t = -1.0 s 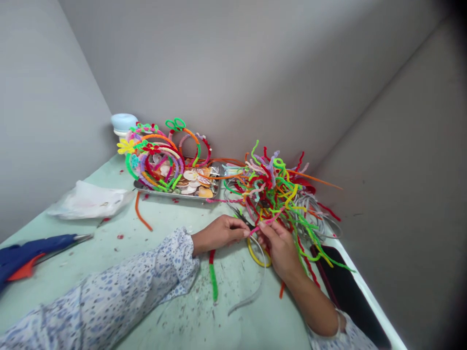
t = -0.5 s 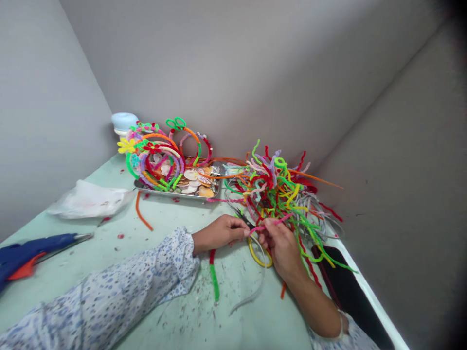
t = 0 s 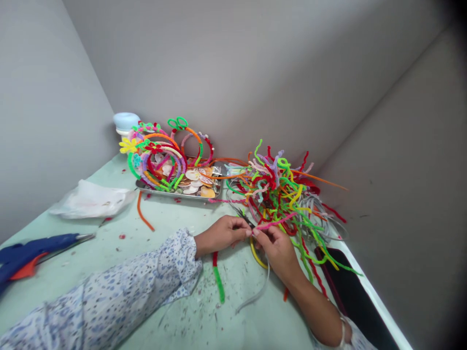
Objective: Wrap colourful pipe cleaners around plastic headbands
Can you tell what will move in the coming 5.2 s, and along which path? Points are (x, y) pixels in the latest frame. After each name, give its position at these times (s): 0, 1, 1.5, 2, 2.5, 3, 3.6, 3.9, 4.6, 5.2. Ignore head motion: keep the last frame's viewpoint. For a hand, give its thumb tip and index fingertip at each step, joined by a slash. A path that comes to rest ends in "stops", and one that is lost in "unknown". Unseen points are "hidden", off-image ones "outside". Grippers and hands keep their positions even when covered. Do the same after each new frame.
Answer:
pink pipe cleaner: (274, 224) (276, 230) (270, 220) (264, 223) (266, 221) (267, 221) (272, 230) (273, 233) (272, 250) (273, 247)
left hand: (253, 234)/(251, 238) (252, 234)/(250, 241) (251, 229)/(251, 232) (251, 235)/(253, 234) (253, 234)/(255, 234) (252, 234)/(253, 234) (251, 235)/(253, 233) (250, 235)/(252, 234) (243, 235)/(254, 239) (247, 233)/(254, 235)

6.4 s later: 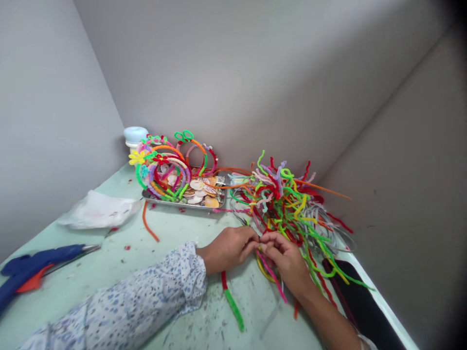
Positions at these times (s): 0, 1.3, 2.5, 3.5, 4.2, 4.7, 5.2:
grey headband partly wrapped in green and red: (258, 244) (255, 236) (259, 238) (257, 244) (258, 249) (250, 235) (260, 241)
pink pipe cleaner: (273, 274) (275, 254) (286, 257) (287, 266) (288, 270) (277, 230) (274, 231)
left hand: (257, 246)/(260, 246) (255, 234)/(253, 241) (262, 236)/(256, 239) (259, 243)/(255, 247) (259, 249)/(253, 252) (257, 232)/(252, 236) (260, 239)/(255, 241)
right hand: (264, 246)/(262, 243) (259, 249)/(258, 243) (264, 241)/(259, 244) (264, 246)/(260, 251) (264, 252)/(261, 258) (267, 239)/(265, 244) (262, 245)/(259, 245)

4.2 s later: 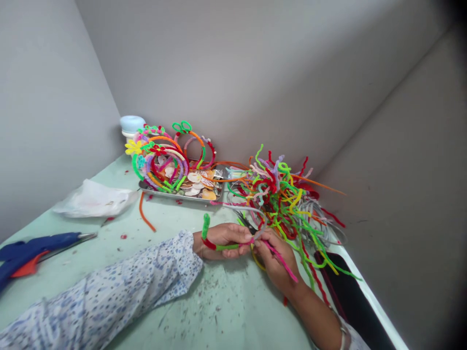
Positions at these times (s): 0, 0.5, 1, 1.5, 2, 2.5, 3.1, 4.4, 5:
grey headband partly wrapped in green and red: (252, 239) (245, 226) (255, 232) (255, 236) (255, 236) (254, 238) (253, 238) (251, 238) (254, 233)
pink pipe cleaner: (280, 259) (271, 221) (269, 222) (271, 226) (274, 225) (276, 234) (275, 235) (267, 250) (269, 264)
left hand: (253, 238)/(247, 242) (251, 222)/(247, 227) (254, 230)/(249, 232) (256, 233)/(250, 236) (256, 234)/(250, 236) (257, 236)/(250, 238) (256, 234)/(250, 237) stops
right hand: (258, 242)/(254, 247) (261, 230)/(259, 235) (256, 236)/(253, 235) (257, 240)/(254, 239) (257, 241)/(256, 240) (258, 242)/(253, 243) (258, 240)/(255, 239) (257, 242)/(251, 240) (258, 237)/(255, 240)

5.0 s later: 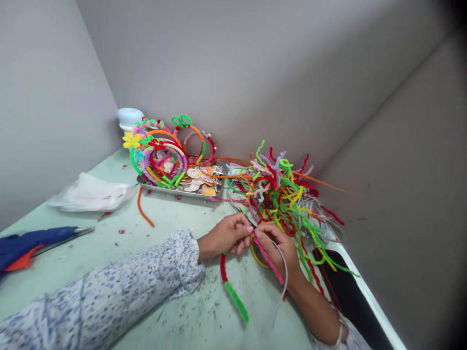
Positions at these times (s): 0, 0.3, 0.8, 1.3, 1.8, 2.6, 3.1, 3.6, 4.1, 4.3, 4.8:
pink pipe cleaner: (269, 260) (264, 262) (263, 258) (261, 259) (257, 249) (252, 237) (252, 238) (250, 237) (251, 233) (251, 232) (257, 226)

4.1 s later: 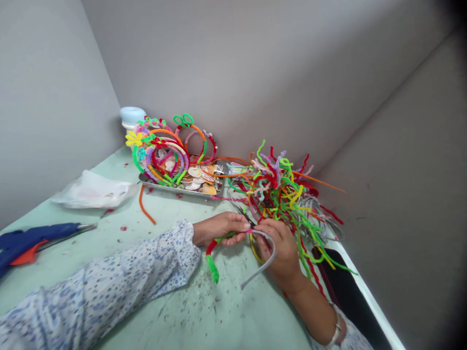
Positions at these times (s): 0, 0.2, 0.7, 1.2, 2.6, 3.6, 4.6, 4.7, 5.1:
pink pipe cleaner: (250, 231) (250, 230) (257, 225) (260, 217) (264, 218) (259, 229) (254, 242) (255, 243) (258, 253)

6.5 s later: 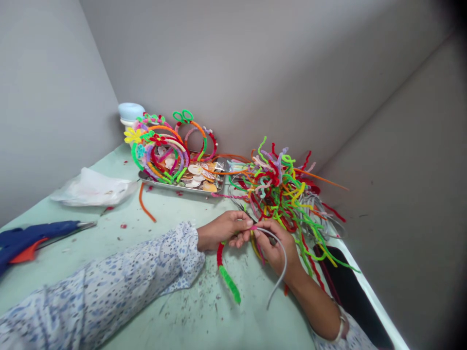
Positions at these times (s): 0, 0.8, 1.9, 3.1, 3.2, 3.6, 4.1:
pink pipe cleaner: (258, 247) (253, 230) (253, 227) (257, 220) (257, 219) (258, 215) (260, 211)

